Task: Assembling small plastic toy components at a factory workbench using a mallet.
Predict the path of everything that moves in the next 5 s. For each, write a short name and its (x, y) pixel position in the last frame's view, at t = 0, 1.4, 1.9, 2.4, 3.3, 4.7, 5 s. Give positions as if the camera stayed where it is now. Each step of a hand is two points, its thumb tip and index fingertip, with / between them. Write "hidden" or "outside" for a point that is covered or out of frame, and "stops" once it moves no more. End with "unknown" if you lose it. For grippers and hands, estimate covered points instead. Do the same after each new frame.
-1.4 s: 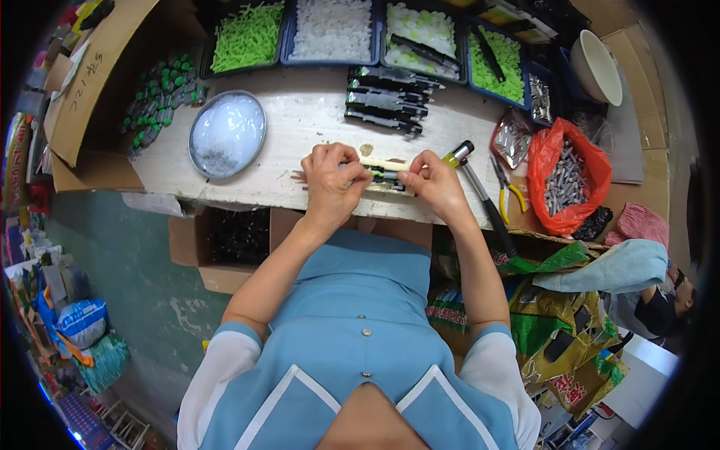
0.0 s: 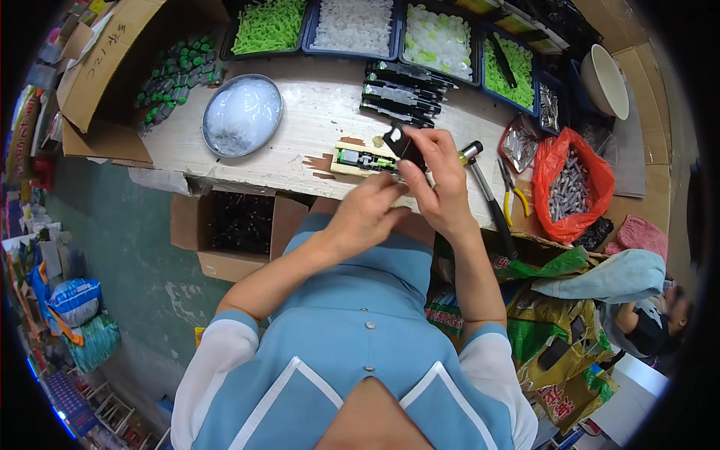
yellow and black headed mallet: (487, 193) (484, 188) (480, 182) (463, 189) (471, 198) stops
black plastic cover half: (405, 148) (384, 164) (384, 164) (385, 164) (385, 164) (386, 161) (384, 150)
left hand: (398, 208)/(402, 188) (338, 166)/(377, 160) (343, 165)/(376, 158) (341, 165)/(376, 158) (340, 166)/(378, 158) (347, 165)/(373, 154) (352, 165)/(371, 145)
right hand: (400, 168)/(405, 134) (476, 182)/(483, 168) (474, 179)/(477, 166) (438, 176)/(453, 153) (414, 180)/(428, 151) (416, 169)/(421, 159) (421, 161)/(428, 151)

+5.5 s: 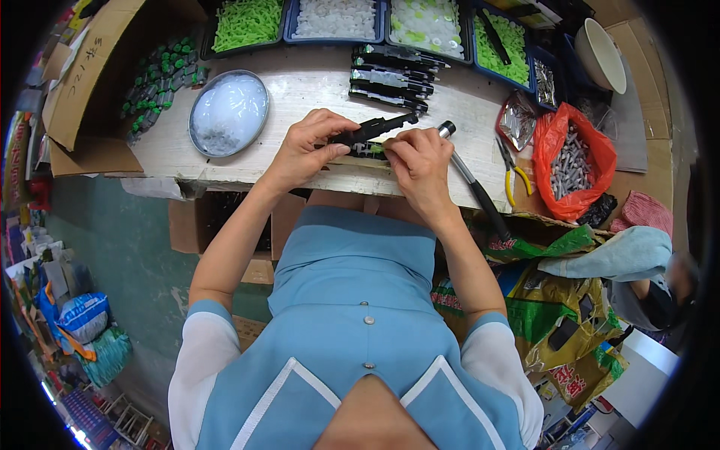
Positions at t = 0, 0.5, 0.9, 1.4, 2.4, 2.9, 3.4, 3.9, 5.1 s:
yellow and black headed mallet: (470, 180) (470, 180) (470, 180) (465, 176) (444, 188) (445, 185) (442, 172) (418, 145) (483, 172)
black plastic cover half: (371, 128) (375, 134) (377, 135) (381, 152) (382, 150) (381, 149) (377, 149) (370, 148) (401, 90)
black housing half with green gears: (371, 151) (371, 151) (371, 151) (371, 151) (371, 151) (371, 151) (371, 151) (371, 151) (403, 82)
left hand: (346, 151)/(358, 128) (348, 153)/(359, 132) (348, 154)/(360, 132) (341, 158)/(364, 147) (339, 153)/(374, 151) (343, 153)/(375, 149) (341, 148)/(368, 128) (343, 153)/(356, 125) (375, 103)/(395, 90)
right hand: (391, 155)/(389, 147) (392, 157)/(389, 152) (394, 156)/(391, 151) (437, 163)/(438, 157) (435, 175)/(434, 159) (424, 175)/(428, 165) (414, 162)/(419, 151) (397, 132)/(406, 135) (477, 144)/(478, 134)

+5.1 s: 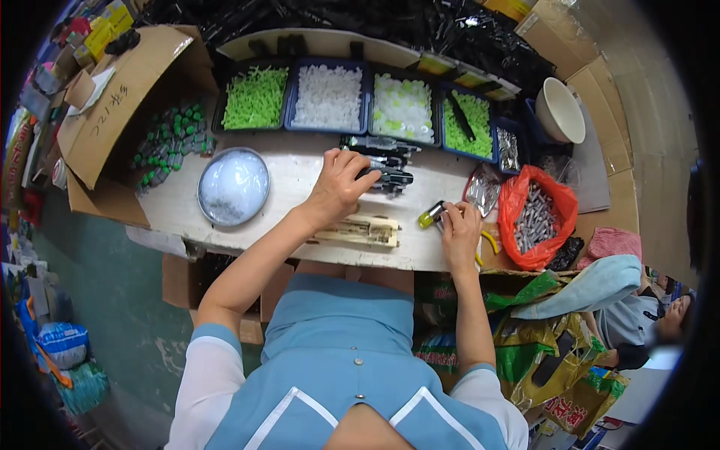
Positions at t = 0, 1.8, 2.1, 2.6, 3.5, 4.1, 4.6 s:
black plastic housing half: hidden hidden hidden hidden (457, 45) (413, 213) (392, 218)
long black plastic shell: hidden hidden hidden hidden (455, 29) (460, 122) (460, 122)
left hand: (359, 186)/(375, 175) (187, 205)/(187, 199) (180, 207)/(179, 200) (176, 204)/(176, 198) (177, 179)/(168, 165) (183, 197)/(175, 185) (191, 199)/(183, 186)
right hand: (447, 215)/(447, 206) (470, 52)/(470, 42) (442, 30)/(436, 19) (305, 23)/(316, 12) (449, 31)/(452, 32) (427, 221)/(426, 212) (373, 236)/(370, 232)

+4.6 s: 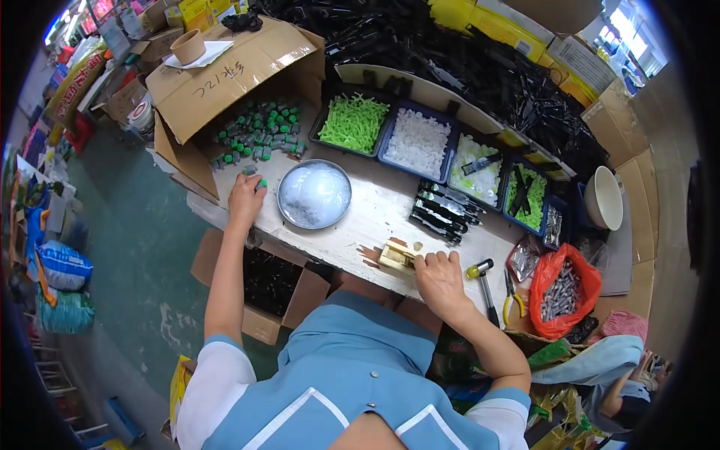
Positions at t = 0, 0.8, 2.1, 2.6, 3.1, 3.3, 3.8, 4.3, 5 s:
black plastic housing half: (445, 261) (414, 261) (406, 257) (418, 262) stops
small grey part with green cap: (261, 184) (283, 186) (392, 250) stops
small white plastic gear: hidden hidden hidden hidden hidden (419, 140) (402, 214) (415, 265) (417, 266)
left hand: (262, 189)/(258, 176) (281, 191)/(284, 178) (394, 247)/(391, 244) (416, 171)/(410, 161) (419, 145)/(423, 137) (421, 142)/(424, 137) (398, 212)/(402, 202) (410, 268)/(416, 259) (409, 269)/(416, 258)
right hand: (425, 274)/(423, 269) (390, 272)/(398, 245) (410, 257)/(410, 252) (520, 259)/(524, 253) (523, 260)/(524, 258) (525, 261)/(526, 257) (526, 256)/(527, 250) (444, 257)/(445, 254) (426, 260)/(430, 259)

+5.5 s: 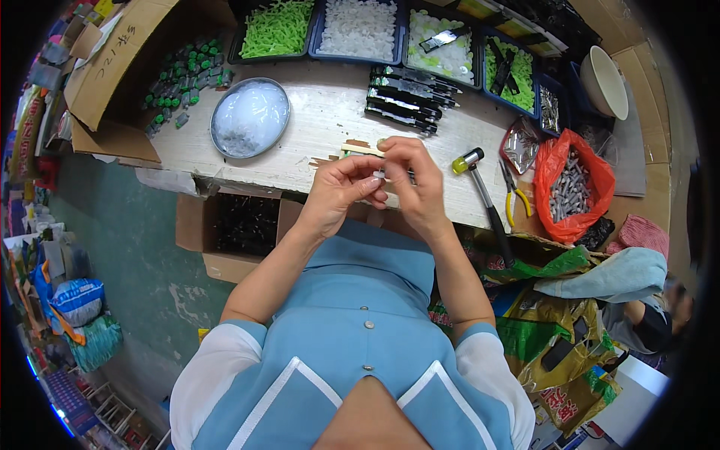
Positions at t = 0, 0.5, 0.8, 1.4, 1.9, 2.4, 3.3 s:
small white plastic gear: (379, 174) (373, 167) (375, 165) (367, 157) hidden hidden hidden
left hand: (375, 180)/(382, 163) (372, 174)/(379, 158) (373, 169)/(378, 152) (361, 160)/(365, 148) (368, 164)/(362, 151) (430, 57)/(433, 57) (425, 122)/(431, 127)
right hand: (390, 163)/(389, 156) (380, 171)/(382, 165) (384, 164)/(385, 163) (384, 164)/(377, 157) (407, 148)/(408, 142) (462, 153)/(461, 146) (439, 123)/(440, 117)

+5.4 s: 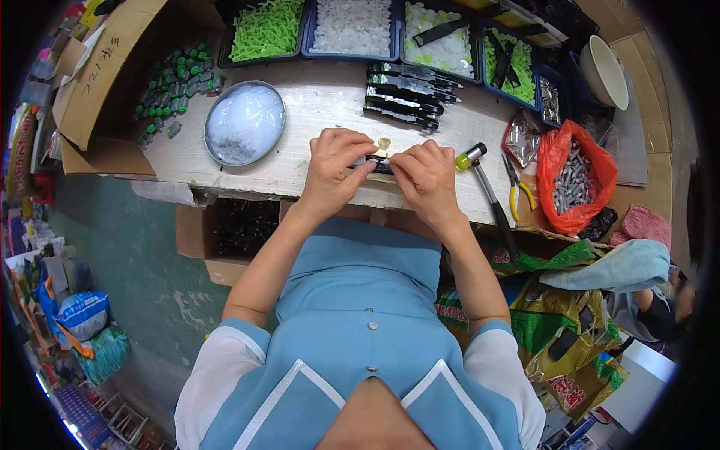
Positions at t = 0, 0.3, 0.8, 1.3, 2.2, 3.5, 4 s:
small lime green plastic lever: hidden hidden hidden hidden (476, 104) (394, 162) (386, 163)
left hand: (373, 167)/(375, 150) (372, 174)/(377, 156) (422, 138)/(419, 127) (488, 58)/(487, 58) (474, 96)/(476, 94) (386, 166)/(388, 160) (376, 172)/(375, 164)
right hand: (395, 167)/(395, 164) (390, 173)/(387, 168) (497, 144)/(498, 141) (513, 144)/(513, 139) (517, 137)/(514, 131) (403, 171)/(403, 164) (397, 170)/(398, 169)

